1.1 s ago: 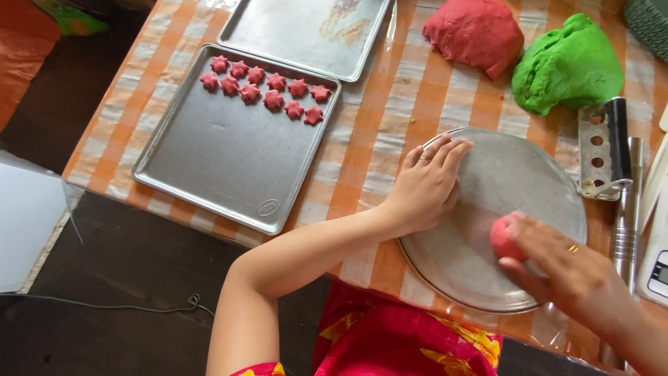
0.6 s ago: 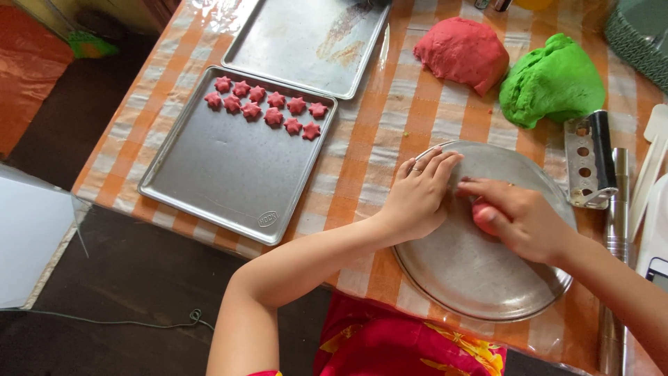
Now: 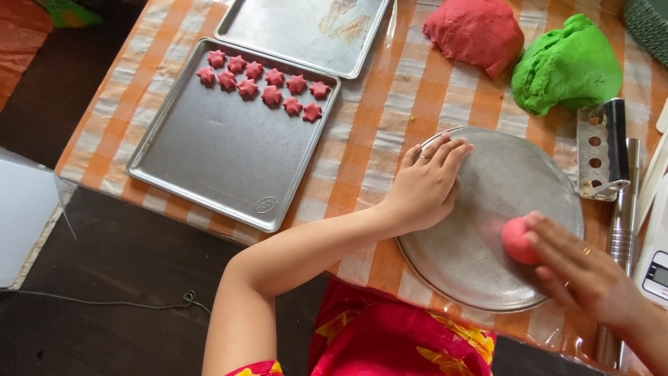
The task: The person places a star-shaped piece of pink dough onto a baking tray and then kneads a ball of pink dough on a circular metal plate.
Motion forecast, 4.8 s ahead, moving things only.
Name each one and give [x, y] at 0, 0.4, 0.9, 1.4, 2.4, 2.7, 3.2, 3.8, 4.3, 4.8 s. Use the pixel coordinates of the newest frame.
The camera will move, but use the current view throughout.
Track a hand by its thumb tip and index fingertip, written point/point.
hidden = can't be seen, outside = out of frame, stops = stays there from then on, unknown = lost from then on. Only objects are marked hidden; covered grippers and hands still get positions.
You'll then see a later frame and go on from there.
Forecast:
small pink dough ball: [524, 239] [517, 211] [516, 249] [508, 220] [503, 238] [519, 239] [490, 218] [489, 245] [497, 211] [506, 230]
left hand: [452, 180]/[468, 147] [451, 182]/[468, 147] [454, 181]/[469, 148] [445, 194]/[469, 151] [455, 185]/[468, 151] [453, 185]/[469, 152] [452, 184]/[467, 157] [455, 179]/[466, 161] [454, 184]/[467, 161] [446, 190]/[467, 161]
right hand: [540, 274]/[530, 240] [531, 216]/[526, 150] [511, 299]/[502, 260] [497, 230]/[486, 193] [490, 282]/[492, 223] [499, 277]/[507, 203] [463, 252]/[467, 206] [474, 272]/[451, 260] [482, 197]/[467, 192] [491, 239]/[491, 209]

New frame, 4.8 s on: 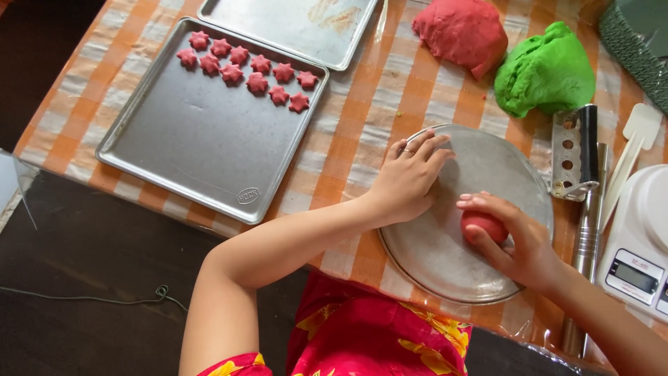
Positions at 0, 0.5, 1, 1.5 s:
small pink dough ball: [484, 225] [482, 221] [481, 203] [481, 203]
left hand: [428, 185]/[449, 157] [428, 184]/[449, 157] [429, 179]/[449, 152] [441, 176]/[462, 159]
right hand: [470, 234]/[471, 205] [454, 237]/[457, 204] [465, 246]/[474, 172] [553, 213]/[574, 223]

